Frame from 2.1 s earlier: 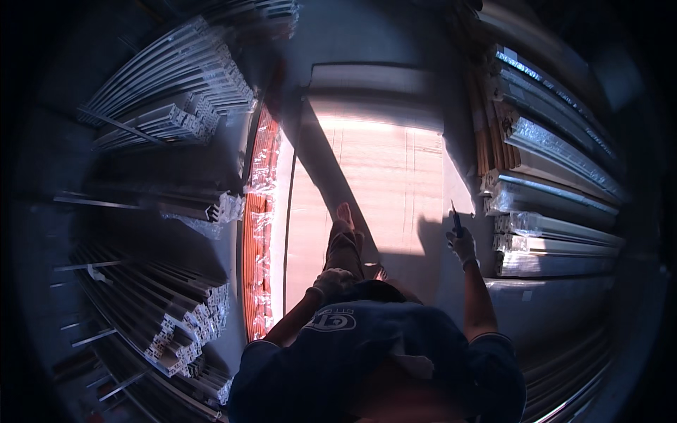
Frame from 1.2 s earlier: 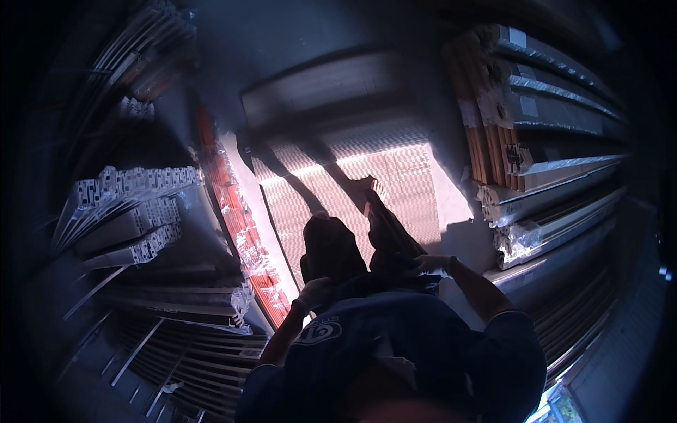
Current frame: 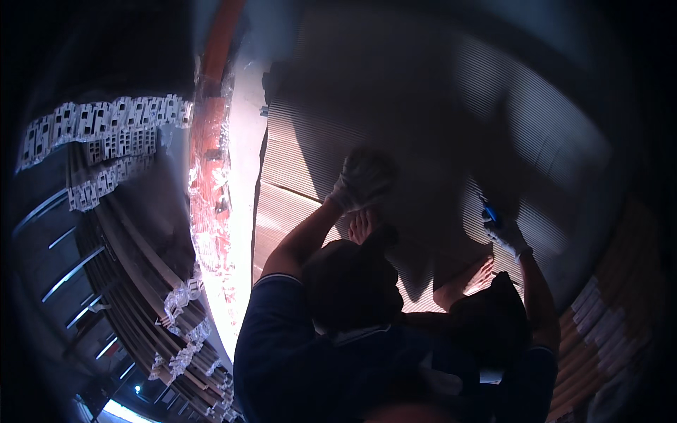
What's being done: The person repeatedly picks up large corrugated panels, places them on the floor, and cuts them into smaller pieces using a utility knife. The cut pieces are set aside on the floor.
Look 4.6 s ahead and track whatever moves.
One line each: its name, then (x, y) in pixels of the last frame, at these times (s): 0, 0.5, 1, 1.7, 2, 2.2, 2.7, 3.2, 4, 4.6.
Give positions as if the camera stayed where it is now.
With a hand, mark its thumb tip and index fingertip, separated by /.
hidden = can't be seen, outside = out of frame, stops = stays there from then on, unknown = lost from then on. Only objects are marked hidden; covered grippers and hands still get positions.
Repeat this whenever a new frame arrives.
blue utility knife: (489, 210) (553, 198) (576, 245) (569, 237) (570, 231) (569, 228) (572, 231) (512, 178) (440, 140) (291, 116)
large corrugated cardboard sheet: (407, 211) (407, 211) (407, 211) (407, 211) (407, 211) (407, 211) (407, 211) (407, 211) (407, 211) (364, 221)
left hand: (382, 188)/(390, 168) (381, 142)/(381, 123) (365, 138)/(357, 112) (365, 136)/(351, 111) (365, 137)/(350, 112) (365, 137)/(349, 112) (361, 138)/(347, 111) (374, 144)/(363, 119) (291, 114)/(274, 109) (283, 117)/(277, 109)
right hand: (486, 226)/(485, 216) (537, 207)/(540, 204) (564, 244)/(561, 245) (562, 234)/(556, 236) (563, 229)/(557, 233) (561, 227)/(556, 230) (566, 230)/(562, 235) (508, 195)/(515, 190) (434, 161)/(447, 142) (300, 122)/(295, 105)

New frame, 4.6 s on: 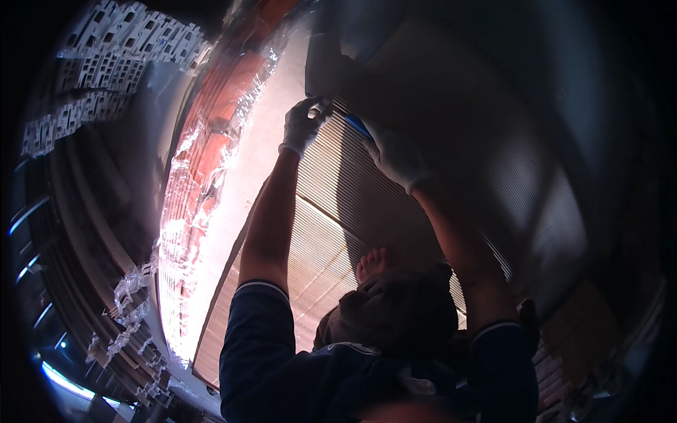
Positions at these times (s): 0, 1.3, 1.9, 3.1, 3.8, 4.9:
blue utility knife: (358, 126) (433, 195) (488, 250) (528, 310) (563, 260) (557, 327)
large corrugated cardboard sheet: (344, 233) (362, 240) (492, 317) stops
small corrugated cardboard piece: hidden hidden hidden (511, 203) (519, 191) (568, 246)
left hand: (329, 112)/(323, 100) (320, 111)/(318, 100) (460, 239)/(477, 222) (441, 226)/(461, 206) (447, 226)/(464, 206) (545, 197)/(543, 177)
right hand: (368, 139)/(367, 116) (445, 210)/(445, 192) (496, 264)/(496, 247) (532, 322)/(533, 312) (552, 259)/(550, 260) (549, 322)/(551, 320)

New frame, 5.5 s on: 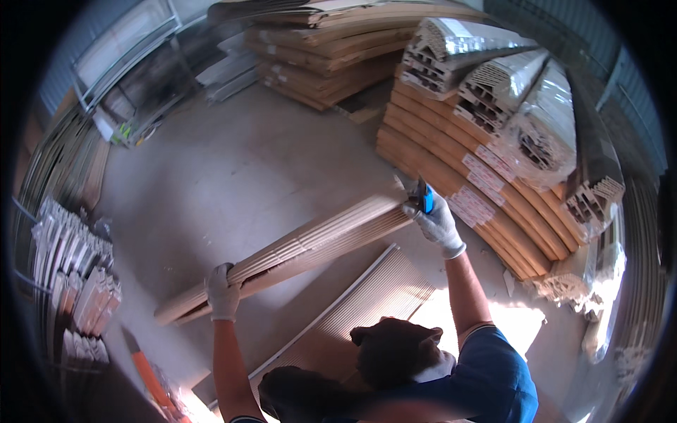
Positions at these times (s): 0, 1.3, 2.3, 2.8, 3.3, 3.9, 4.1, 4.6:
blue utility knife: (425, 198) (347, 195) (396, 228) (347, 240) (335, 287) (339, 286) (336, 283) (384, 239)
large corrugated cardboard sheet: (338, 344) (338, 344) (338, 344) (338, 344) (338, 344) (338, 344) (338, 344) (327, 365)
small corrugated cardboard piece: (296, 251) (302, 144) (549, 91) stops
pair of thin white strips: (317, 319) (317, 319) (317, 319) (317, 319) (303, 336) (302, 328) (307, 310) (331, 248)
left hand: (239, 279)/(230, 264) (301, 237)/(264, 197) (329, 229)/(312, 191) (268, 361)/(259, 353) (277, 360)/(273, 356) (274, 346)/(268, 343) (278, 321)/(274, 318) (298, 368)/(278, 351)
right hand: (407, 209)/(410, 197) (328, 212)/(323, 200) (403, 224)/(391, 225) (351, 242)/(342, 240) (338, 290)/(339, 283) (345, 295)/(341, 283) (346, 283)/(342, 273) (388, 247)/(392, 234)

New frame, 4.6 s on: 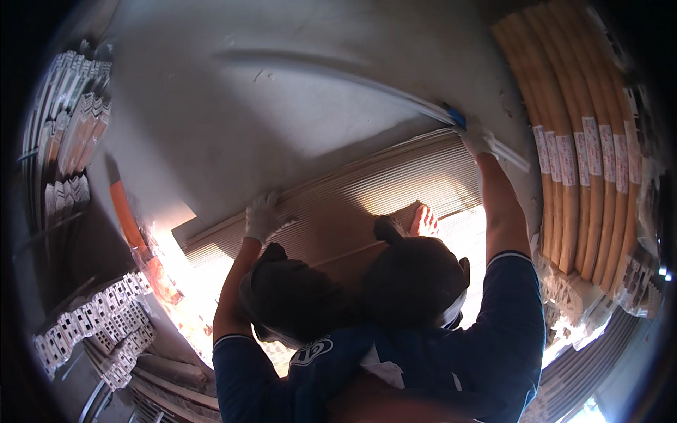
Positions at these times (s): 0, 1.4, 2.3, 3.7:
large corrugated cardboard sheet: (338, 238) (371, 205) (329, 264) (318, 411)
pair of thin white strips: (386, 91) (478, 92) (478, 92) hidden
left hand: (295, 220)/(278, 191) (293, 220)/(292, 191) (299, 233)/(294, 228) outside

